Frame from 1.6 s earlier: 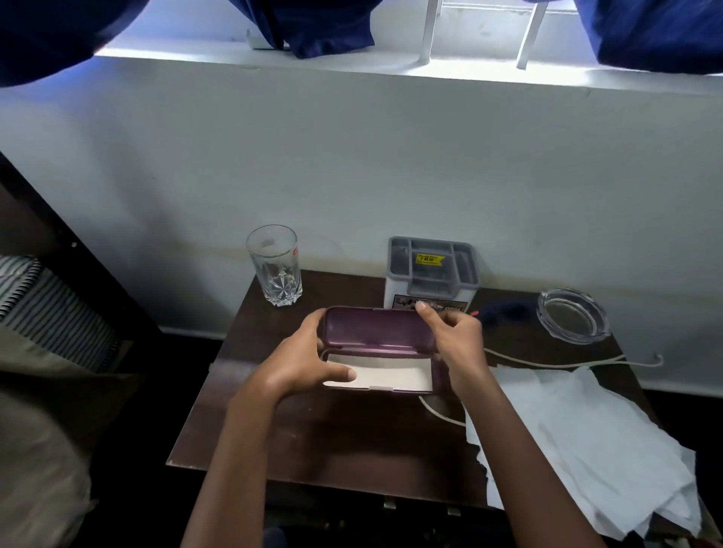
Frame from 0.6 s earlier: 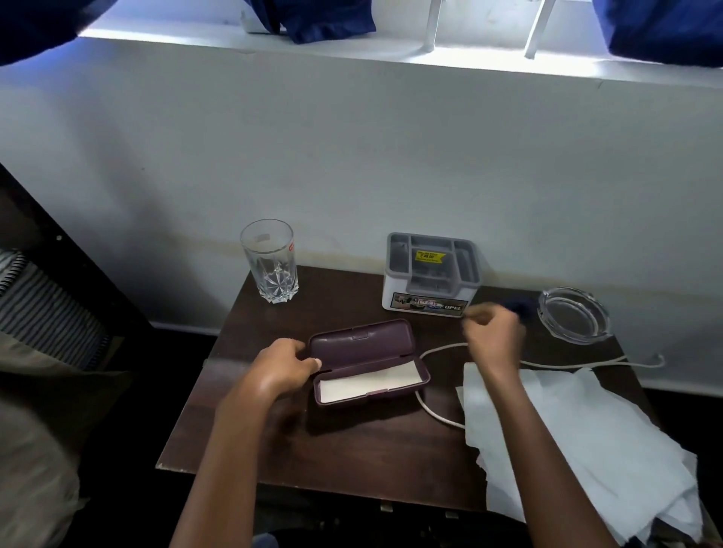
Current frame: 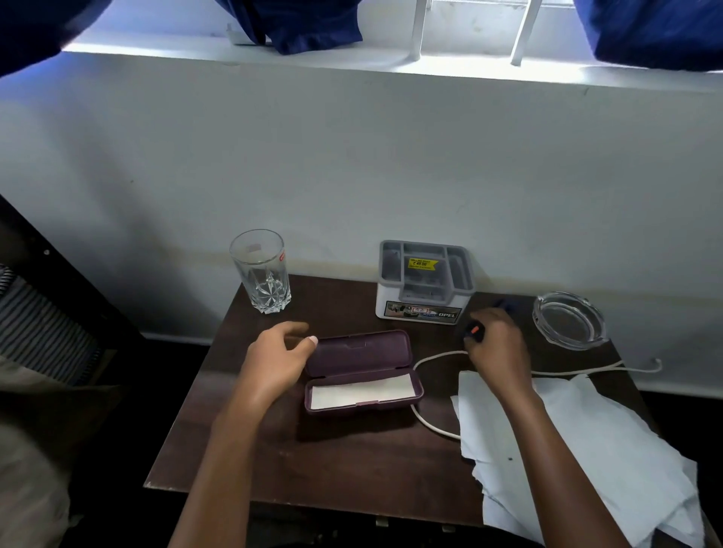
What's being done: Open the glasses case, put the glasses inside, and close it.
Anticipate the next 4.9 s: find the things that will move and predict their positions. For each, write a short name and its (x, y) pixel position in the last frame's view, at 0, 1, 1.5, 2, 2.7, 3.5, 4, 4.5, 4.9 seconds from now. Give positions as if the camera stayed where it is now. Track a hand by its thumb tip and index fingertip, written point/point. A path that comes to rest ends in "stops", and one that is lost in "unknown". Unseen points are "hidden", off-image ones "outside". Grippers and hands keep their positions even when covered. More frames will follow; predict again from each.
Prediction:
purple glasses case: (361, 372) (361, 372) (361, 372) (361, 372) (361, 373) (361, 345) (365, 330) (378, 321) (391, 324)
blue-framed sunglasses: (483, 319) (362, 315) (366, 373) (363, 390) (364, 389) hidden hidden hidden hidden
left hand: (312, 333)/(307, 322) (317, 306)/(322, 295) (337, 373)/(339, 365) (331, 388)/(337, 384) (288, 375)/(299, 363) (298, 329)/(300, 341) (304, 313)/(305, 320) (323, 307)/(320, 309) (339, 328)/(325, 310)
right hand: (472, 337)/(472, 316) (392, 309)/(385, 299) (394, 360)/(393, 353) (393, 371)/(390, 371) (424, 362)/(417, 340) (425, 339)/(409, 330) (420, 314)/(414, 317) (434, 313)/(433, 313) (444, 332)/(448, 314)

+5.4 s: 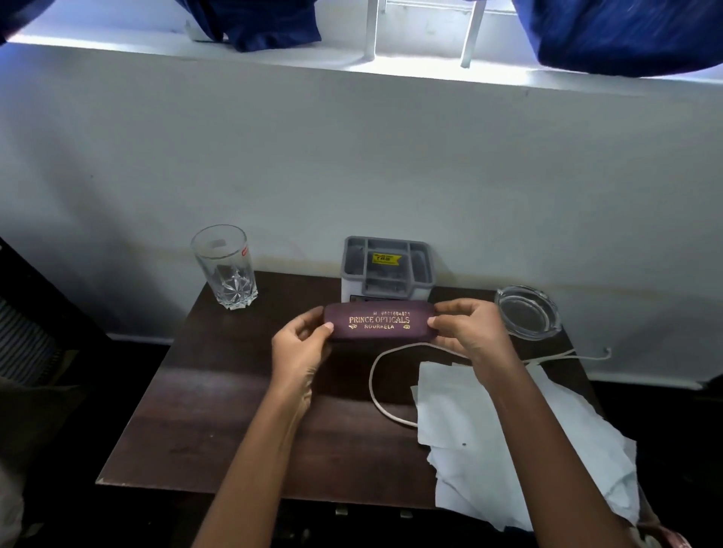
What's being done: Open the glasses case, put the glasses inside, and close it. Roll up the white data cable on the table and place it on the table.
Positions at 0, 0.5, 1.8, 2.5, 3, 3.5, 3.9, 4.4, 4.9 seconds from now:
white data cable: (435, 346) (435, 346) (467, 360) (508, 299) (499, 355) (565, 449) hidden outside hidden
left hand: (330, 324)/(326, 306) (331, 328)/(328, 306) (387, 363)/(382, 377) (457, 274)/(464, 261) (420, 381)/(427, 366) (384, 535)/(407, 529) outside/(367, 502) outside unknown
right hand: (429, 324)/(432, 310) (432, 330)/(428, 318) (482, 417)/(507, 415) (488, 411)/(503, 413) (576, 342)/(559, 341) (694, 304)/(681, 306) outside outside outside

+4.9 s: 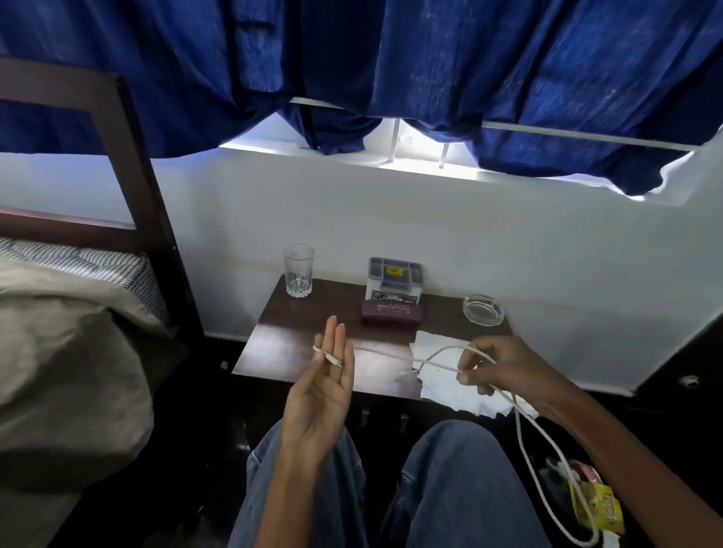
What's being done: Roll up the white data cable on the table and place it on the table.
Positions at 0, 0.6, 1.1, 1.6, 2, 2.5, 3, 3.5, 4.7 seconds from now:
white data cable: (474, 373) (475, 389) (498, 350) (485, 368) (471, 387) (426, 413) (435, 368) (433, 395) (384, 374)
left hand: (337, 357)/(332, 328) (351, 359)/(362, 352) (389, 374)/(414, 386) (363, 348)/(363, 374) (333, 356)/(327, 349) (334, 340)/(344, 319) (399, 370)/(413, 367) (401, 372)/(395, 399) (341, 363)/(344, 379)
right hand: (458, 381)/(465, 372) (448, 388)/(445, 355) (480, 339)/(473, 332) (478, 377)/(470, 362) (488, 417)/(487, 416) (443, 431)/(421, 418) (434, 377)/(428, 380) (455, 400)/(447, 370) (473, 346)/(464, 337)

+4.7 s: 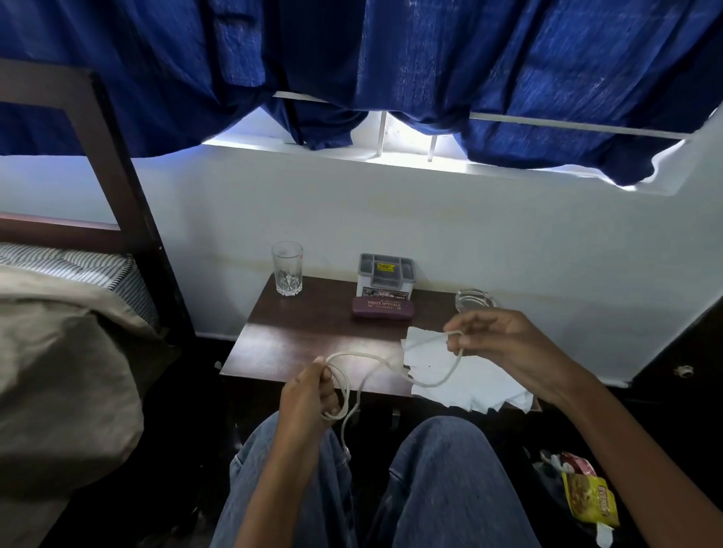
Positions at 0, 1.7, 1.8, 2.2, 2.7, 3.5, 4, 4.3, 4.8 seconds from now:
white data cable: (367, 373) (339, 375) (343, 375) (379, 391) (397, 368) (386, 352) (345, 362) (342, 361) (388, 387)
right hand: (458, 342)/(448, 333) (407, 416)/(391, 439) (399, 413)/(383, 437) (389, 427)/(380, 415) (438, 319)/(441, 323) (450, 317)/(460, 321) (416, 368)/(417, 371) (387, 395)/(388, 397) (396, 401)/(390, 401)

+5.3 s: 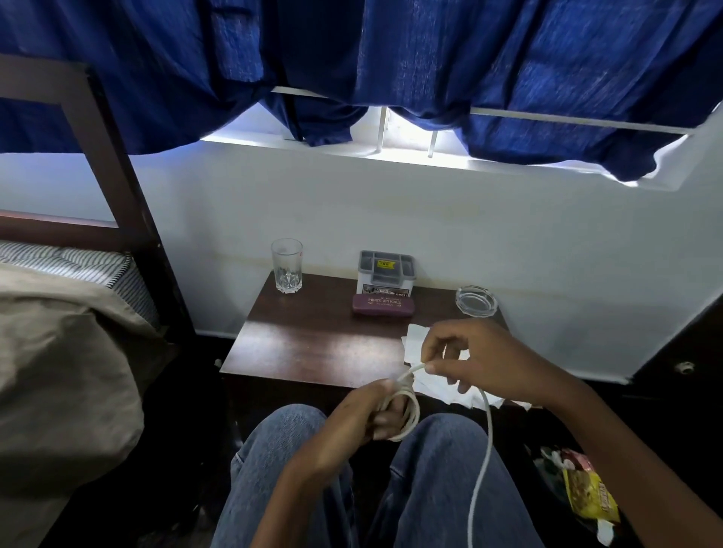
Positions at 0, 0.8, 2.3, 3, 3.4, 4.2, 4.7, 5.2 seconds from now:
white data cable: (403, 407) (303, 363) (394, 396) (410, 404) (406, 396) (375, 387) (377, 391) (380, 382)
left hand: (395, 381)/(401, 412) (284, 344)/(286, 347) (378, 363)/(397, 381) (402, 367)/(412, 397) (397, 368)/(401, 390) (362, 360)/(375, 378) (368, 366)/(373, 366) (367, 362)/(379, 343)
right hand: (424, 365)/(427, 365) (404, 402)/(384, 397) (401, 365)/(387, 364) (406, 360)/(402, 360) (405, 366)/(405, 362) (375, 416)/(365, 395) (383, 357)/(376, 362) (437, 328)/(428, 326)

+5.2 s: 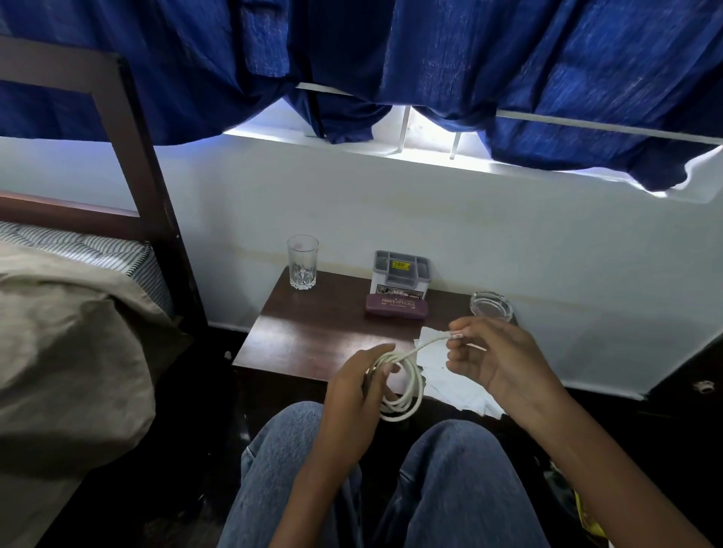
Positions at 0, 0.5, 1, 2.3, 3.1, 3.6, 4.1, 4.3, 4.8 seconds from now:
white data cable: (398, 384) (385, 381) (377, 375) (387, 372) (404, 376) (404, 380) (391, 374) (402, 376) (428, 368)
left hand: (384, 363)/(398, 344) (360, 370)/(379, 339) (352, 357)/(377, 342) (361, 366)/(380, 352) (416, 372)/(432, 365) (396, 352)/(421, 356) (385, 354)/(404, 348) (388, 351)/(411, 355) (398, 372)/(418, 353)
right hand: (458, 333)/(449, 330) (416, 369)/(422, 370) (424, 368)/(414, 368) (401, 368)/(400, 361) (406, 359)/(403, 359) (400, 373)/(398, 371) (397, 375)/(400, 353) (408, 370)/(407, 353) (435, 358)/(428, 342)

